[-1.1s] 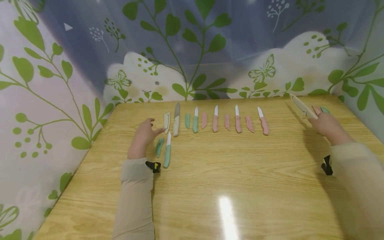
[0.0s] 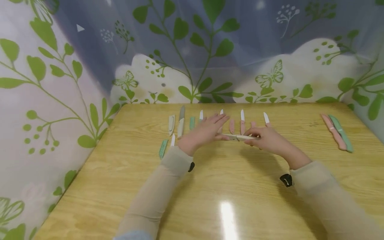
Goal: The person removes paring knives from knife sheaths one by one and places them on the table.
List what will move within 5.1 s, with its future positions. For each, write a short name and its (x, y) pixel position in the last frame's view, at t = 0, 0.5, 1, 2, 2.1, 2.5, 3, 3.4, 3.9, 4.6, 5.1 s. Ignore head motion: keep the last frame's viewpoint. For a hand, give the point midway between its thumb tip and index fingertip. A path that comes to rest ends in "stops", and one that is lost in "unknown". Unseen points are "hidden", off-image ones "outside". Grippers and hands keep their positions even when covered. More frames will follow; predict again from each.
cream-handled paring knife: (244, 137) (236, 141) (238, 144) stops
cream knife sheath: (229, 137) (223, 142) (226, 146) stops
left hand: (228, 127) (225, 145) (221, 149) (220, 150) (220, 151) (220, 151) (220, 150) (220, 150) (219, 150) stops
right hand: (242, 139) (236, 142) (237, 144) (237, 145) (237, 145) (238, 145) (239, 145) stops

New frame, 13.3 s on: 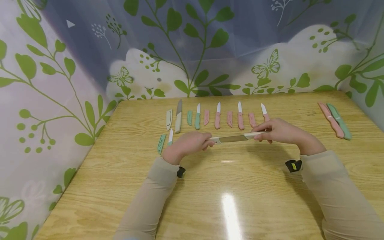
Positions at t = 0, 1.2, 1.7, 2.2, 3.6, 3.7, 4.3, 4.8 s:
cream-handled paring knife: (247, 137) (248, 137) (248, 136) (249, 136) (250, 133) (250, 133) (239, 128) (221, 140)
cream knife sheath: (214, 140) (214, 140) (214, 140) (213, 140) (203, 135) (203, 135) (193, 125) (182, 133)
left hand: (206, 142) (205, 143) (206, 143) (207, 143) (203, 139) (203, 138) (195, 127) (185, 130)
right hand: (249, 135) (251, 135) (252, 134) (253, 134) (254, 131) (253, 131) (246, 131) (224, 142)

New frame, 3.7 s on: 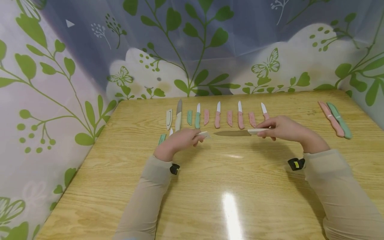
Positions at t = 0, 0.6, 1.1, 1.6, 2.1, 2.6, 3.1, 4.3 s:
cream-handled paring knife: (250, 132) (239, 128) (221, 140) (209, 150) (198, 151) (192, 150) stops
cream knife sheath: (203, 135) (192, 124) (179, 133) (180, 148) stops
left hand: (203, 138) (195, 127) (185, 129) (182, 140) stops
right hand: (253, 131) (246, 130) (224, 141) (210, 154) (197, 158) (191, 156) (190, 155) (280, 110)

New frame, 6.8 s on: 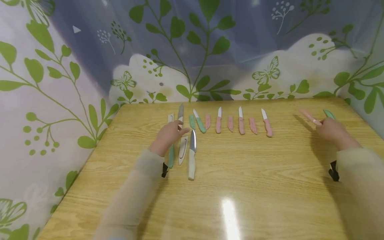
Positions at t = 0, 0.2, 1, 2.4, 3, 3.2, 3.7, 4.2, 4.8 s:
pink paring knife with sheath: hidden (297, 120) (238, 133) (232, 143) stops
left hand: (187, 126) (194, 121) (223, 128) (229, 144) (227, 145) stops

